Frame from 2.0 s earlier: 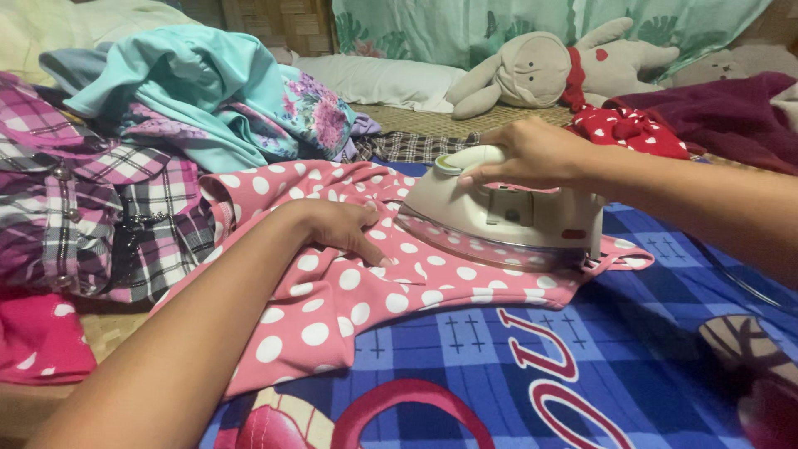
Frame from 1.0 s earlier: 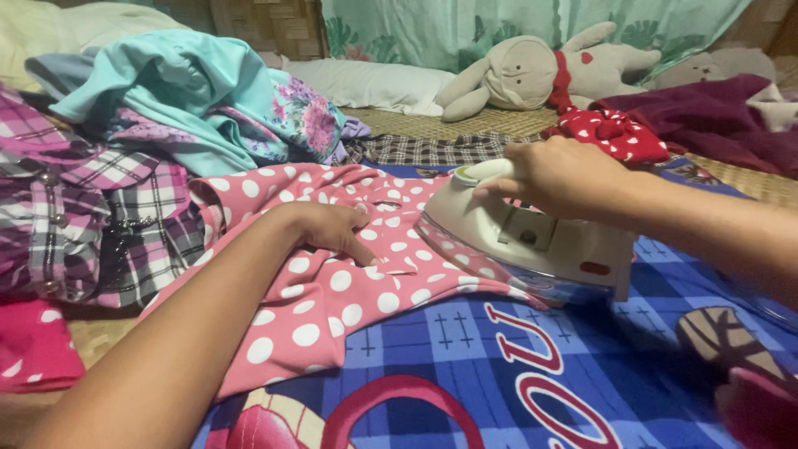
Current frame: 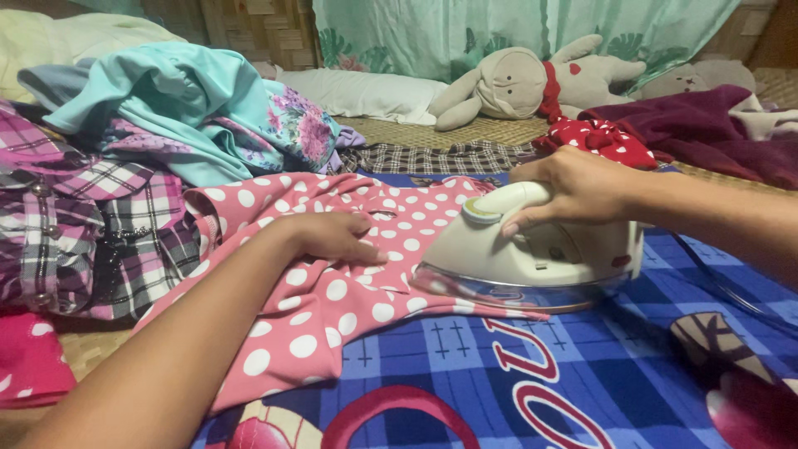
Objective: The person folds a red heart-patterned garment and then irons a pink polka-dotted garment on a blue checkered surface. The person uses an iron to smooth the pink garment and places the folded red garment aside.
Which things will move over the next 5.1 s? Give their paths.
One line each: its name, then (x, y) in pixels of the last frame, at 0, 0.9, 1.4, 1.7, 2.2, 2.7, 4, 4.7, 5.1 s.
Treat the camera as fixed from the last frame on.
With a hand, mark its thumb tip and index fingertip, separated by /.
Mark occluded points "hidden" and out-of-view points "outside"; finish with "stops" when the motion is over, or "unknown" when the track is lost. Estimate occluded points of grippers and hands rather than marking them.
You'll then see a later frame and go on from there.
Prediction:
white clothes iron: (532, 249) (529, 209) (523, 198) (506, 193) (489, 186) (505, 196) (524, 200) (503, 203) (497, 205)
left hand: (383, 263)/(366, 228) (419, 283)/(393, 223) (418, 281)/(392, 222) (417, 280)/(391, 223) (415, 279)/(391, 220) (416, 280)/(391, 222) (412, 248)/(382, 241) (395, 205)/(397, 189) (404, 257)/(379, 201)
right hand: (508, 233)/(512, 206) (487, 160)/(503, 142) (492, 160)/(499, 134) (481, 163)/(481, 137) (458, 161)/(458, 129) (469, 163)/(470, 138) (492, 169)/(488, 139) (472, 177)/(467, 148) (468, 176)/(462, 148)

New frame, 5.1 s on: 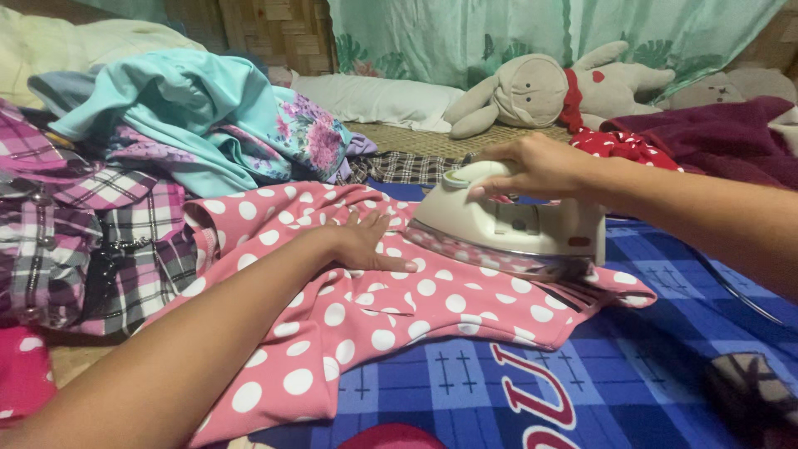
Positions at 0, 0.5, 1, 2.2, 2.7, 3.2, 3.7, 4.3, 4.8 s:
white clothes iron: (510, 222) (496, 212) (493, 207) (507, 205) (513, 211) (512, 215) (497, 210) (479, 212) (478, 206)
right hand: (479, 192)/(473, 161) (460, 178)/(469, 149) (455, 175)/(466, 146) (463, 166)/(485, 148) (468, 172)/(491, 155) (472, 175)/(485, 152) (455, 172)/(469, 147) (443, 175)/(456, 158) (441, 173)/(455, 151)

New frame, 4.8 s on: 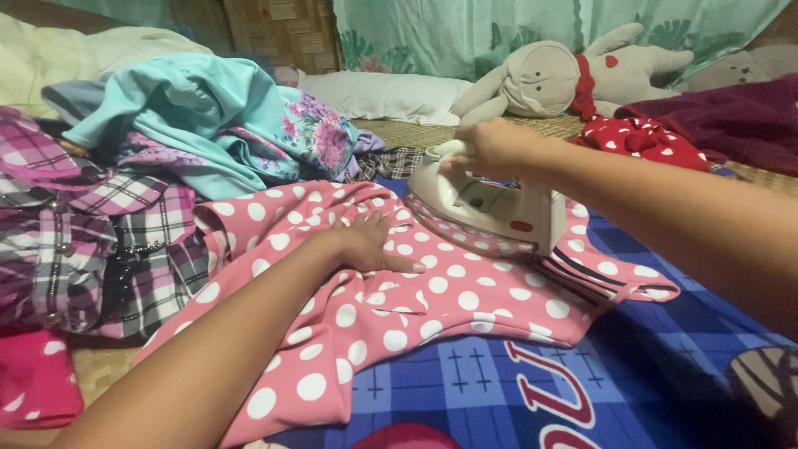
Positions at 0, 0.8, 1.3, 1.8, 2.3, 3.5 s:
white clothes iron: (485, 202) (526, 207) (526, 207) (532, 209) (528, 218) (524, 224)
right hand: (446, 169)/(460, 146) (485, 167)/(500, 145) (480, 164)/(505, 146) (488, 168)/(510, 152) (487, 176)/(501, 155) (481, 180)/(492, 158)

